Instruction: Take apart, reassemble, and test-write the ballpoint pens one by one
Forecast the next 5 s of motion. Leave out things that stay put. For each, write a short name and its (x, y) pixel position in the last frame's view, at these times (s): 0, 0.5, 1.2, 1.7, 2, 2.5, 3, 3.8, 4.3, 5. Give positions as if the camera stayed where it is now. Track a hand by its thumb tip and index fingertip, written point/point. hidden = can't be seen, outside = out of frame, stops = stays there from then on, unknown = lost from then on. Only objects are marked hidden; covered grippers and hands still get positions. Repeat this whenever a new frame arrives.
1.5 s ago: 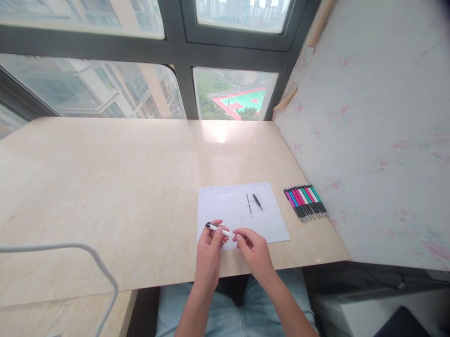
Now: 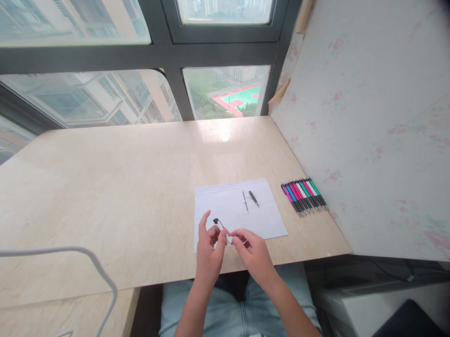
white pen barrel with black clip: (222, 228) (234, 214) (237, 203) (237, 203) (237, 203) (236, 202) (219, 218) (229, 231) (223, 231) (219, 229)
left hand: (226, 231)/(210, 213) (221, 230)/(219, 219) (217, 232)/(219, 223) (235, 236)/(231, 249) (235, 236)/(232, 249) (227, 234)/(230, 242) (221, 231)/(225, 228) (226, 230)/(231, 231) (220, 229)/(226, 230) (216, 228)/(221, 228)
right hand: (236, 238)/(230, 238) (240, 227)/(239, 230) (261, 222)/(258, 231) (260, 222)/(262, 236) (260, 222)/(263, 236) (238, 214)/(242, 214) (228, 227)/(229, 228) (247, 206)/(244, 202) (244, 203)/(243, 203) (244, 204)/(242, 207)

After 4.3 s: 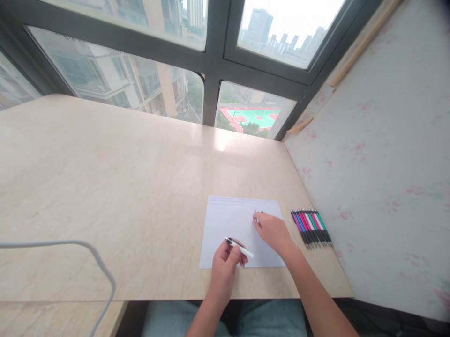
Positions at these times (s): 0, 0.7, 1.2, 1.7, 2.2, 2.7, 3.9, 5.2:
white pen barrel with black clip: (239, 248) (236, 245) (238, 245) (243, 246) (243, 245) (239, 246) (239, 249) (232, 239)
thin ink refill: (256, 214) (256, 214) (256, 214) (256, 214) (256, 214) (256, 214) (256, 214) (250, 223)
small white plastic pen insert: (257, 220) (258, 221) (255, 251) (261, 251) (262, 249) hidden hidden hidden
left hand: (239, 246)/(242, 248) (236, 244)/(238, 245) (238, 244)/(240, 244) (243, 246)/(245, 246) (243, 246)/(245, 244) (238, 246)/(242, 245) (237, 248)/(241, 248) (234, 241)/(232, 237)
right hand: (257, 221)/(255, 222) (259, 223)/(256, 226) (258, 252)/(254, 250) (266, 247)/(263, 247) (265, 254)/(260, 251) (256, 256)/(253, 257) (251, 258)/(252, 258) (261, 233)/(256, 230)

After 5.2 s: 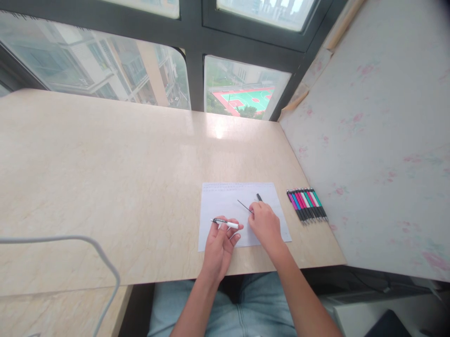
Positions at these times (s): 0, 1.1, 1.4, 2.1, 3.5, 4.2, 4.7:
white pen barrel with black clip: (226, 223) (225, 223) (236, 229) (232, 230) (222, 224) (224, 224) (226, 226)
thin ink refill: (245, 206) (262, 233) (263, 240) (253, 234) (243, 222) (247, 223) (246, 225)
left hand: (227, 224)/(226, 221) (231, 224)/(230, 220) (239, 231)/(241, 228) (240, 234)/(241, 230) (226, 225)/(226, 220) (229, 226)/(228, 221) (231, 227)/(231, 223)
right hand: (255, 214)/(250, 212) (274, 243)/(269, 245) (270, 244)/(265, 247) (260, 232)/(262, 247) (264, 221)/(265, 222) (264, 224)/(264, 224) (253, 227)/(253, 225)

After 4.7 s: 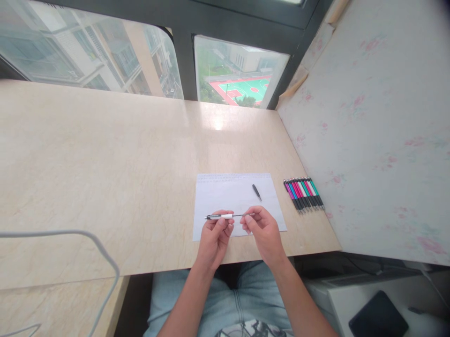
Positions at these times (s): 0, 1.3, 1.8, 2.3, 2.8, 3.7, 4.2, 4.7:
black pen grip with tip: (257, 192) (259, 195) (269, 215) (262, 217) (250, 218) stops
left hand: (224, 219)/(224, 214) (223, 219)/(223, 214) (226, 219)/(226, 213) (229, 220)/(230, 215) (232, 222)/(233, 217) stops
right hand: (246, 217)/(246, 216) (264, 201)/(262, 200) (277, 218)/(275, 214) (270, 219)/(267, 216) (257, 222)/(255, 219) (264, 216)/(258, 230) (262, 216)/(264, 235) (258, 219)/(258, 228)

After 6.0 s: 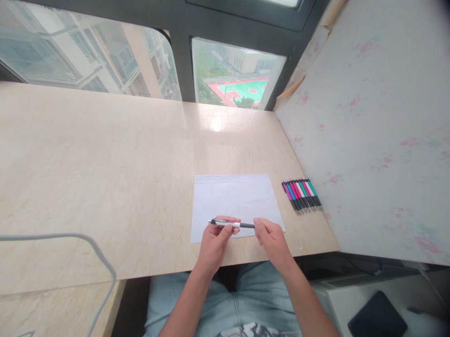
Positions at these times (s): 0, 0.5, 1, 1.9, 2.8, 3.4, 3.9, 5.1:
white pen barrel with black clip: (225, 223) (224, 224) (267, 212) (276, 209) (272, 204) (278, 202) (279, 201) (268, 177)
black pen grip with tip: (247, 226) (242, 236) (253, 233) (264, 231) (260, 224) (263, 218) (265, 218) (249, 171)
left hand: (232, 225)/(233, 223) (230, 228)/(232, 228) (229, 226)/(235, 221) (233, 224)/(237, 219) (238, 227)/(242, 225) (238, 226)/(241, 224) (237, 226)/(241, 224) (238, 227)/(243, 227)
right hand: (256, 219)/(261, 240) (244, 230)/(241, 237) (259, 225)/(268, 199) (272, 220)/(282, 198) (274, 207)/(280, 195) (279, 205)/(288, 194) (280, 204)/(288, 193) (259, 166)/(255, 173)

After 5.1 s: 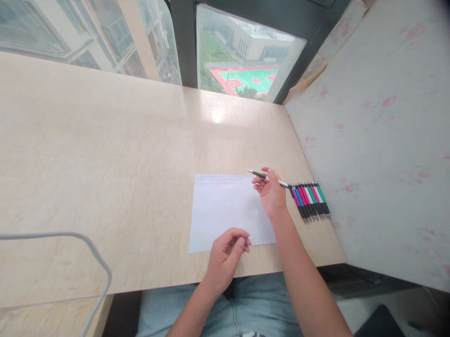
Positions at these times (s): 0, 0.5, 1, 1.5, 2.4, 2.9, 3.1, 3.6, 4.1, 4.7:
white pen barrel with black clip: (279, 183) (268, 188) stops
black pen grip with tip: (258, 174) (250, 184) stops
right hand: (271, 170)/(264, 176) (247, 178)/(247, 186) stops

